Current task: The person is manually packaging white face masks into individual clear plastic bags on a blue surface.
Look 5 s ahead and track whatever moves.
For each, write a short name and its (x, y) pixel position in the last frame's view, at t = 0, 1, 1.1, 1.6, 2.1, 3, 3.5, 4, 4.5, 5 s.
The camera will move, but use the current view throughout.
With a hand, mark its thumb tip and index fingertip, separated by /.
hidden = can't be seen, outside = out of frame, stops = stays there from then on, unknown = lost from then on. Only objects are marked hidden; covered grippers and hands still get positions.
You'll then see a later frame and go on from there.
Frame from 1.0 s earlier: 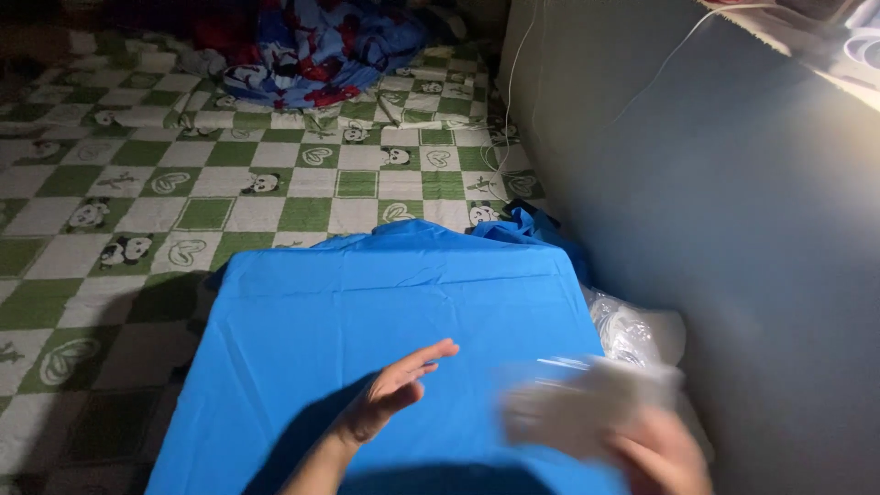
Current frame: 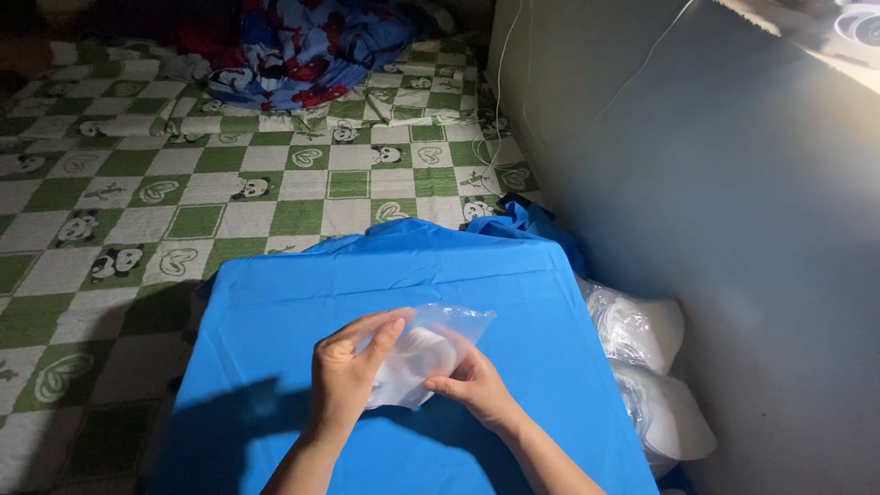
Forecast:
clear plastic bag: (424, 353) (299, 325) (297, 324) (295, 316) (280, 313) stops
stack of white face masks: (418, 360) (494, 318) (512, 301) (518, 290) (528, 293) stops
white face mask: hidden hidden hidden hidden hidden (461, 331) (449, 345) (444, 346) stops
left hand: (398, 325)/(411, 317) (289, 273)/(262, 275) (291, 277)/(252, 269) (346, 335)/(300, 291) (356, 345)/(347, 298) (414, 357)/(392, 302) (383, 352)/(389, 342) (382, 355)/(383, 346) (394, 350)/(384, 336) (391, 350)/(384, 337)
right hand: (426, 382)/(428, 329) (517, 312)/(522, 290) (533, 295)/(541, 281) (542, 277)/(564, 259) (556, 273)/(575, 272) (501, 333)/(498, 321) (475, 343)/(468, 323) (474, 348)/(465, 338) (571, 303)/(583, 289) (566, 302)/(585, 296)

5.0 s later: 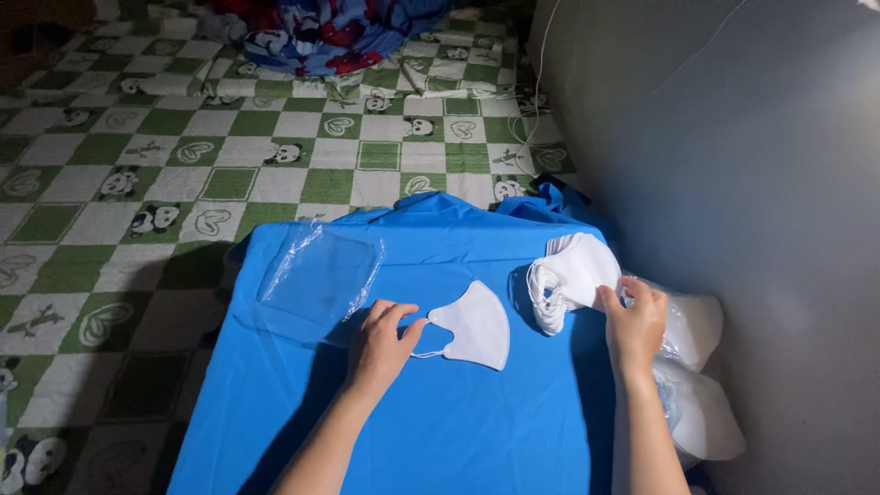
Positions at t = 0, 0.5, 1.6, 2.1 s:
white face mask: hidden (568, 261) (475, 317) (474, 321)
right hand: (602, 289)/(623, 284) (591, 288)/(596, 287) (508, 332)/(502, 309) (505, 342)/(494, 318)

